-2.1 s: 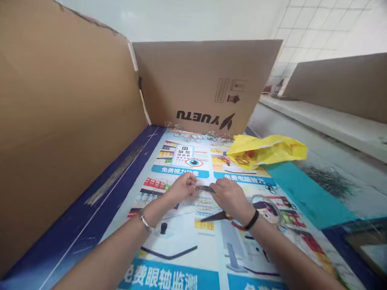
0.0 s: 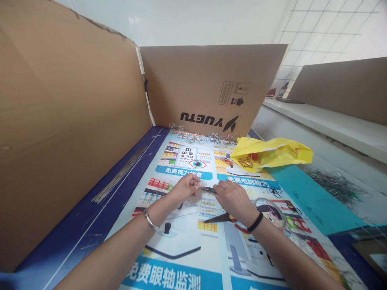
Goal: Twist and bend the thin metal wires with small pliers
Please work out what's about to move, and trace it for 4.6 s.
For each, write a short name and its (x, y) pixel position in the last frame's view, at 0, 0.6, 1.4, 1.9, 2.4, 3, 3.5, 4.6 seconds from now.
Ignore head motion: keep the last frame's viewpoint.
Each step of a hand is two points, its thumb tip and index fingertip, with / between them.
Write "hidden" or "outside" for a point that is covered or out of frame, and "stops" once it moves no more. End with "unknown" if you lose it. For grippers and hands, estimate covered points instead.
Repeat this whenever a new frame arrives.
small pliers: (211, 190) (212, 191) (213, 191) (213, 190) (213, 190) (213, 190) (214, 191) (219, 185)
thin metal wire: (200, 192) (201, 192) (201, 192) (201, 191) (200, 191) (200, 191) (201, 191) (202, 182)
right hand: (218, 192)/(217, 193) (218, 193)/(218, 194) (218, 194)/(218, 193) (221, 190)/(219, 192) (220, 192)/(218, 192) (220, 191)/(219, 193) (218, 192)/(217, 192) (222, 187)/(220, 184)

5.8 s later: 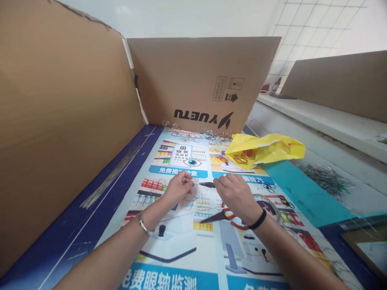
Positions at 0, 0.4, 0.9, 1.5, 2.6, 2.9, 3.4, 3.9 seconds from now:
small pliers: (211, 184) (212, 187) (214, 186) (211, 187) (210, 193) stops
thin metal wire: (197, 187) (196, 187) (197, 186) (195, 188) (195, 194) (194, 193) (196, 195) (198, 194)
left hand: (193, 184)/(192, 179) (193, 181)/(190, 178) (192, 180)/(192, 177) (191, 181)/(192, 181) (189, 184)/(190, 183) (189, 191)/(193, 186) (195, 192)/(195, 192) (195, 192)/(195, 190)
right hand: (219, 185)/(217, 186) (220, 190)/(221, 193) (221, 188)/(220, 191) (218, 191)/(218, 193) (215, 195)/(217, 198) (215, 194)/(217, 196) (217, 194)/(217, 197) (221, 194)/(220, 198)

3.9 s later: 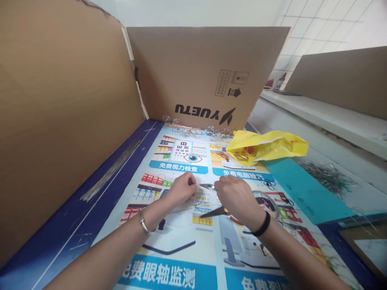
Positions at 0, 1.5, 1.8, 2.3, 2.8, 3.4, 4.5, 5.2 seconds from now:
right hand: (222, 190)/(221, 194) (220, 190)/(219, 194) (220, 191)/(218, 194) (218, 191)/(217, 194) (216, 190)/(217, 193) (214, 189)/(214, 191) stops

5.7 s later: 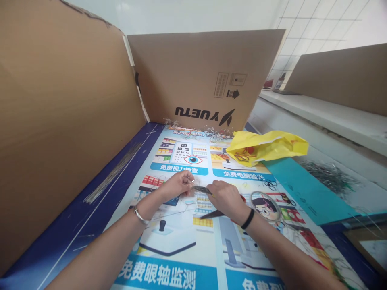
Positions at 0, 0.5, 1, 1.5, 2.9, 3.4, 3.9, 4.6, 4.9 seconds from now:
small pliers: (206, 190) (207, 187) (205, 191) (206, 191) (200, 195) (150, 188) (189, 188) (171, 178) (204, 186)
thin metal wire: (193, 190) (194, 189) (193, 193) (193, 194) (152, 157) (138, 145) (145, 152) (159, 167) (174, 173)
left hand: (197, 187)/(192, 181) (197, 187)/(193, 181) (198, 189)/(194, 184) (198, 190)/(194, 184) (151, 148)/(143, 148) (132, 138)/(125, 139) (144, 146)/(138, 146) (154, 155)/(149, 156) (171, 164)/(167, 162)
right hand: (210, 192)/(212, 194) (213, 189)/(212, 189) (212, 191)/(212, 193) (213, 193)/(212, 194) (201, 199)/(204, 196) (155, 189)/(158, 189) (193, 189)/(195, 189) (173, 180)/(177, 180) (207, 187)/(209, 188)

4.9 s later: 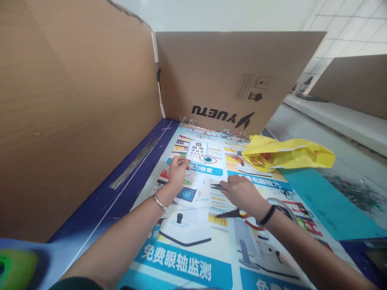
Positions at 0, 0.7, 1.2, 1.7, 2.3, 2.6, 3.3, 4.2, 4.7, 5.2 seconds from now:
small pliers: (220, 187) (234, 188) (226, 182) (226, 183) (228, 178) (228, 179) (225, 178) stops
thin metal wire: (192, 171) (214, 180) (213, 182) (212, 182) (212, 178) (213, 180) (212, 181) (211, 182) stops
left hand: (190, 161)/(185, 160) (208, 160)/(202, 159) (203, 163)/(197, 162) (202, 164)/(198, 162) (207, 168)/(204, 165) (211, 173)/(209, 170) (214, 173)/(211, 169) (216, 176)/(212, 174) (218, 178)/(215, 176) (214, 179)/(212, 176)
right hand: (223, 188)/(225, 189) (237, 190)/(240, 192) (227, 184)/(230, 186) (227, 185)/(230, 187) (228, 182)/(231, 183) (228, 182)/(232, 184) (222, 180)/(225, 186) (223, 180)/(223, 179) (223, 181)/(225, 180) (223, 182)/(226, 183)

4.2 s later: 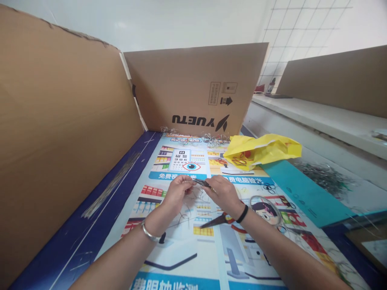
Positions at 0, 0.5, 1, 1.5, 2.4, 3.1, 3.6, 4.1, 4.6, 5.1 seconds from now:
right hand: (204, 187)/(205, 185) (204, 187)/(207, 186) (204, 189)/(209, 189) (202, 189)/(206, 190) (204, 187)/(208, 187) (205, 191)/(209, 192) stops

